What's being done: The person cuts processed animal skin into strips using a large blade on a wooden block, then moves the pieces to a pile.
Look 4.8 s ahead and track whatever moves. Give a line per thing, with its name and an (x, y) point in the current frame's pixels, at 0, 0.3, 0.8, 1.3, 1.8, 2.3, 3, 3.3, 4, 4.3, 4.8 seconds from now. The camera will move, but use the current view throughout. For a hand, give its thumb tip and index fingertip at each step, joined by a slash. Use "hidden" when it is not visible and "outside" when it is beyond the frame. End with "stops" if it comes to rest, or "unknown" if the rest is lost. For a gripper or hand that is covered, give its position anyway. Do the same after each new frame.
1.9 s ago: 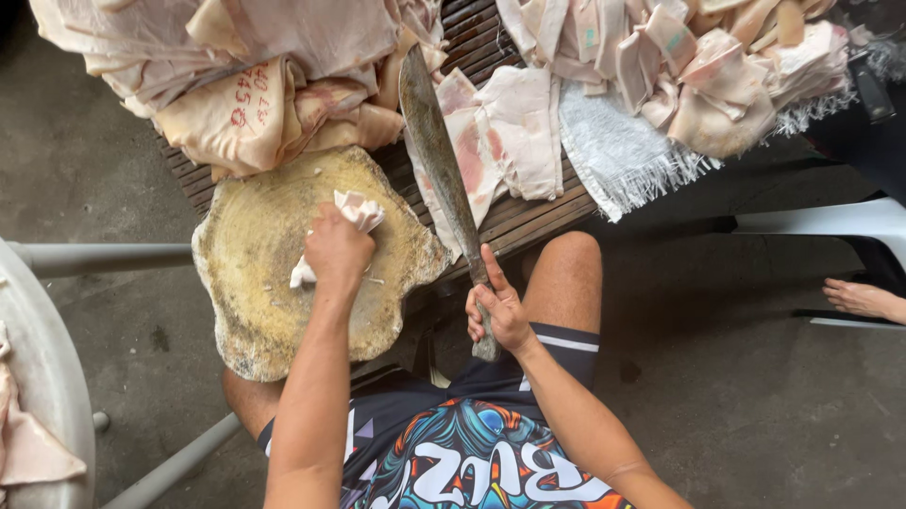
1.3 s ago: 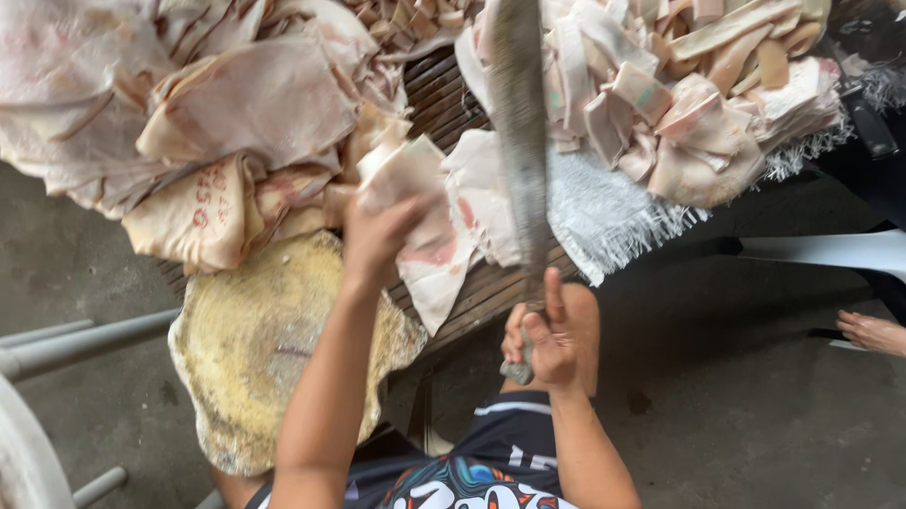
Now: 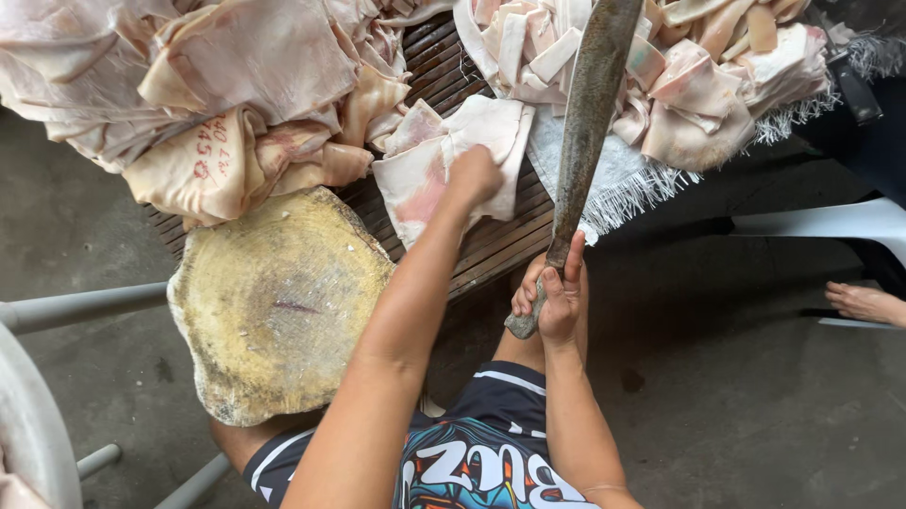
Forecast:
large machete: (580, 156) (531, 168) (400, 271) (383, 294) (380, 292) (381, 293) (373, 293) (345, 283) (670, 190) (565, 182) (575, 204)
long tapered pink skin piece: (491, 146) (463, 151) (294, 342) (280, 343) (286, 338) (290, 334) (287, 336) (274, 352) (672, 122) stops
squarish pale skin piece: hidden hidden (442, 227) (442, 227) (442, 227) (442, 227) (442, 227) (442, 227) (442, 227) (465, 228) (446, 248)
left hand: (497, 173)/(483, 159) (418, 168)/(427, 164) (243, 388)/(260, 360) (163, 404)/(205, 384) (209, 384)/(216, 373) (250, 374)/(230, 383) (215, 391)/(227, 387) (235, 392)/(235, 393) (592, 178)/(585, 141) (444, 221)/(404, 180) (424, 226)/(417, 224)
right hand: (549, 274)/(584, 235) (520, 285)/(546, 241) (451, 367)/(450, 316) (430, 361)/(424, 313) (432, 358)/(425, 312) (432, 356)/(424, 312) (423, 367)/(416, 312) (420, 383)/(412, 324) (612, 335)/(674, 288) (558, 322)/(593, 267) (565, 348)/(602, 290)

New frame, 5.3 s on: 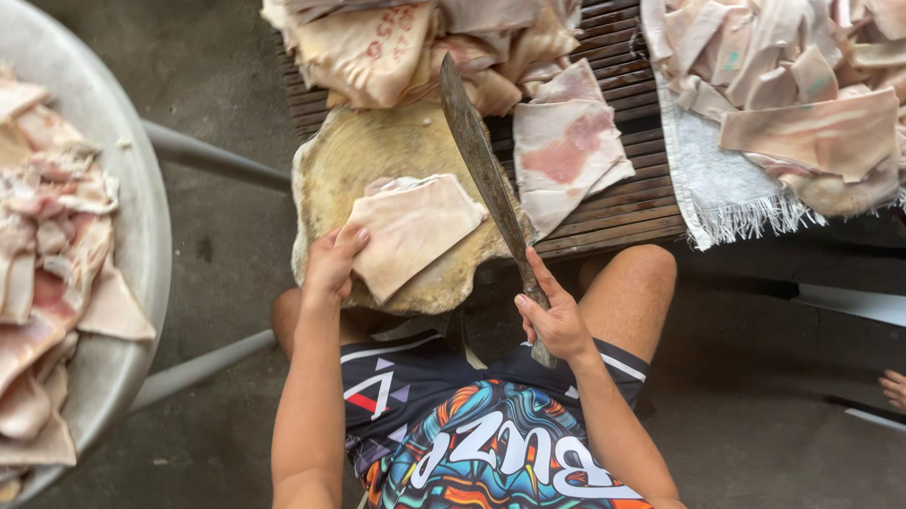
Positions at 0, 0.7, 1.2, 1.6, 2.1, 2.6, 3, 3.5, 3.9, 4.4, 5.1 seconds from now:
large machete: (500, 205) (498, 202) (442, 205) (456, 164) (475, 205) (433, 197) (435, 207) (479, 206) (475, 211) (466, 218) (435, 240)
squarish pale skin piece: (412, 229) (403, 216) (401, 228) (398, 230) (397, 225) (401, 225) (398, 219) (385, 225) (379, 231) (394, 219) (395, 211)
left hand: (369, 229)/(369, 221) (394, 268)/(378, 228) (365, 236)/(355, 228) (350, 236)/(342, 224) (355, 232)/(348, 220) (360, 226)/(352, 212) (358, 226)/(350, 213) (419, 256)/(410, 231) (431, 262)/(429, 253) (425, 217)/(430, 205) (413, 225)/(414, 224)
right hand: (520, 303)/(529, 250) (517, 287)/(524, 245) (485, 295)/(480, 255) (498, 305)/(497, 280) (513, 310)/(513, 269) (492, 301)/(485, 259) (483, 294)/(472, 257) (511, 286)/(512, 246) (512, 289)/(513, 250) (500, 303)/(500, 261) (484, 327)/(478, 286)

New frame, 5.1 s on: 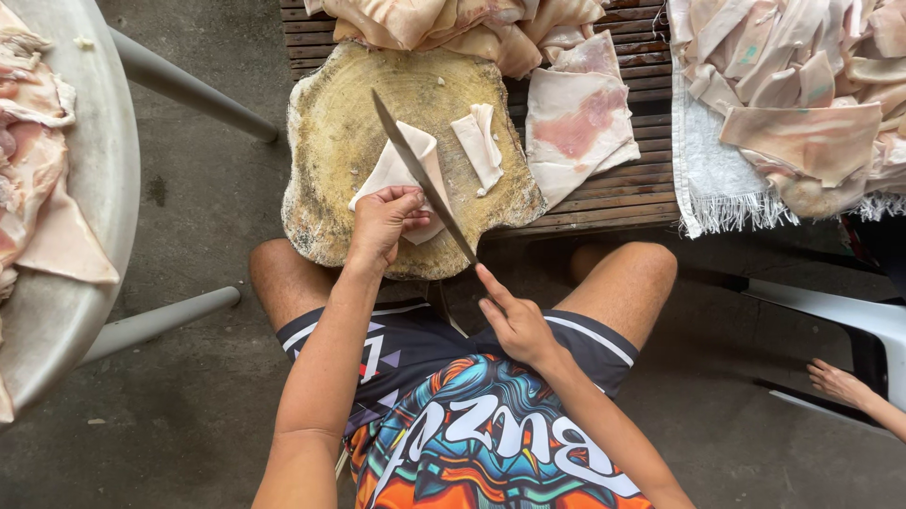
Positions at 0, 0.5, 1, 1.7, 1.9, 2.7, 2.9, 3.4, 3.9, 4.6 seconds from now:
large machete: (443, 212) (475, 174) (483, 165) (433, 202) (439, 197) (458, 171) (424, 199) (537, 152) (437, 193) (418, 212)
squarish pale skin piece: (402, 177) (415, 176) (422, 179) (403, 208) (405, 204) (414, 198) (414, 205) (417, 208) (429, 202) (429, 193)
small fat scrap: (422, 206) (247, 165) hidden hidden hidden hidden hidden hidden hidden hidden
left hand: (419, 194)/(420, 193) (228, 180)/(220, 175) (401, 210)/(363, 200) (367, 207)/(356, 193) (365, 207)/(359, 195) (378, 201)/(374, 193) (377, 201)/(377, 196) (375, 201)/(375, 195) (380, 205)/(380, 207) (391, 201)/(370, 196)
right hand: (484, 306)/(482, 263) (509, 283)/(514, 237) (510, 255)/(515, 215) (467, 290)/(464, 251) (475, 291)/(472, 248) (489, 276)/(491, 233) (473, 295)/(468, 256) (521, 337)/(549, 322) (483, 293)/(482, 250) (463, 286)/(457, 247)

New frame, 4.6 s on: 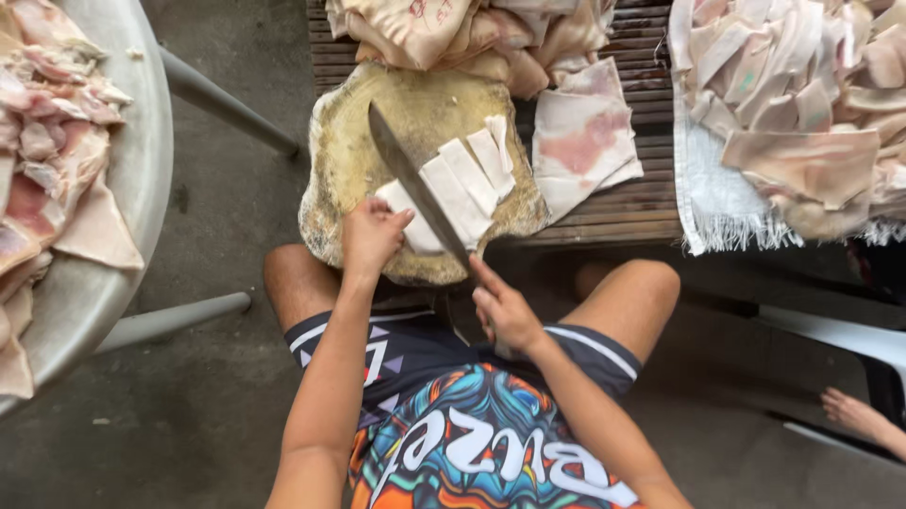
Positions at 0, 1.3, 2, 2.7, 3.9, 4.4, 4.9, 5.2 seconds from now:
large machete: (435, 219) (564, 151) (569, 147) (719, 150) (690, 161) (647, 156) (537, 181) (542, 172)
squarish pale skin piece: (446, 201) (483, 205) (495, 188) (678, 45) hidden hidden hidden hidden
triangular skin piece with red stain: (580, 146) (580, 146) (580, 146) (580, 146) (602, 152) (481, 187) (427, 145) (438, 181)
left hand: (409, 208)/(389, 203) (435, 224)/(520, 178) (483, 173)/(529, 160) (695, 81)/(680, 68) (589, 139)/(593, 138) (446, 216)/(450, 207) (418, 194)/(411, 191) (472, 254)/(463, 207)
right hand: (477, 292)/(472, 254) (557, 248)/(573, 211) (565, 241)/(579, 205) (671, 248)/(695, 225) (658, 231)/(678, 209) (631, 242)/(651, 208) (549, 254)/(557, 217) (553, 253)/(563, 216)

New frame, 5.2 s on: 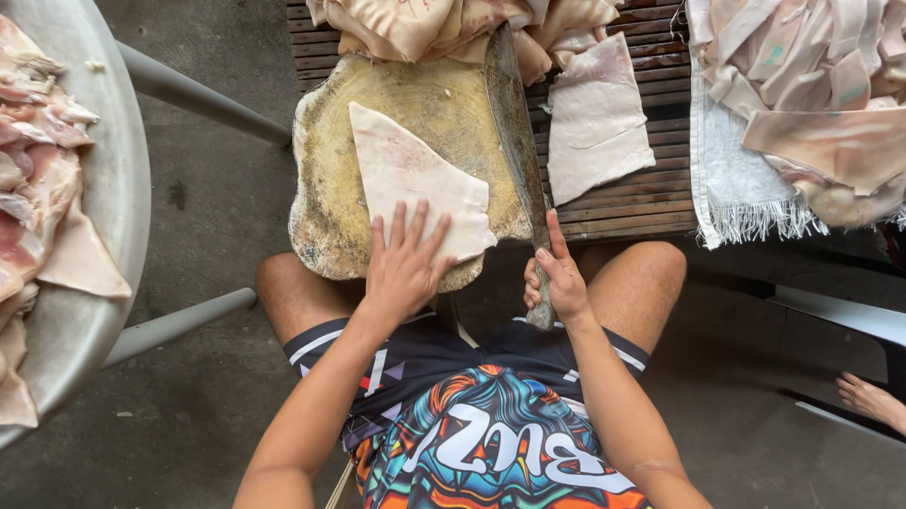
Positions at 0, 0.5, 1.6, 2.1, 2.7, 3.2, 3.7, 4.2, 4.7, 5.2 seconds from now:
large machete: (527, 173) (528, 176) (534, 173) (536, 173) (534, 171) (532, 172) (464, 218) (456, 180) (443, 216) (448, 212)
triangular skin piece with red stain: (413, 191) (414, 197) (423, 191) (423, 190) (420, 193) (433, 203) (420, 205) (407, 209) stops
left hand: (455, 263)/(443, 216) (500, 250)/(484, 206) (498, 270)/(490, 216) (505, 292)/(494, 246) (523, 291)/(522, 247) (421, 164)/(406, 157) (362, 175)/(359, 175) (358, 187)/(360, 177) (353, 186)/(355, 178) (398, 201)/(387, 180)
right hand: (541, 257)/(551, 217) (543, 258)/(552, 218) (549, 252)/(557, 212) (552, 252)/(561, 211) (552, 251)/(559, 210) (543, 253)/(556, 209) (482, 303)/(485, 262) (499, 315)/(504, 268) (471, 301)/(467, 263) (473, 292)/(474, 250)

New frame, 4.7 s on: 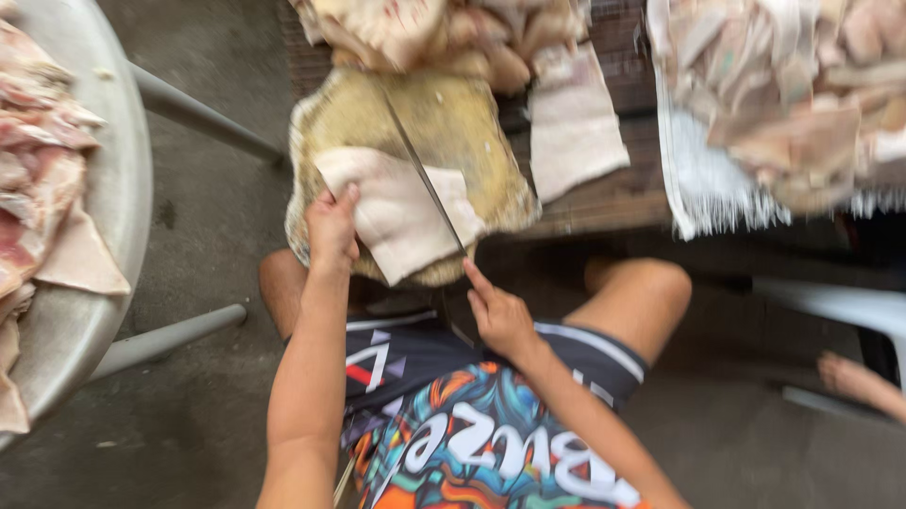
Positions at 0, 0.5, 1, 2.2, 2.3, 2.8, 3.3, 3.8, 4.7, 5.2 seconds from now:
large machete: (442, 212) (446, 209) (468, 240) (697, 152) (705, 152) (660, 138) (606, 155) (529, 183) (547, 180) (529, 184)
triangular skin piece with red stain: (399, 212) (404, 214) (364, 190) (334, 180) stops
rectangular pale pink skin piece: (575, 123) (575, 123) (575, 123) (575, 123) (575, 123) (580, 113) (466, 159) (435, 173) stops
left hand: (353, 186)/(355, 179) (397, 198)/(386, 179) (349, 176)/(352, 156) (647, 144)/(650, 119) (655, 163)/(653, 121) (573, 151)/(576, 128) (446, 186)/(442, 155) (390, 225)/(386, 176) (515, 179)/(509, 138) (349, 174)/(278, 168)
right hand: (469, 294)/(466, 256) (471, 286)/(471, 245) (500, 320)/(497, 280) (629, 259)/(676, 233) (636, 257)/(680, 231) (617, 242)/(652, 211) (594, 263)/(617, 222) (538, 267)/(552, 228) (546, 260)/(563, 222) (541, 259)/(551, 222)

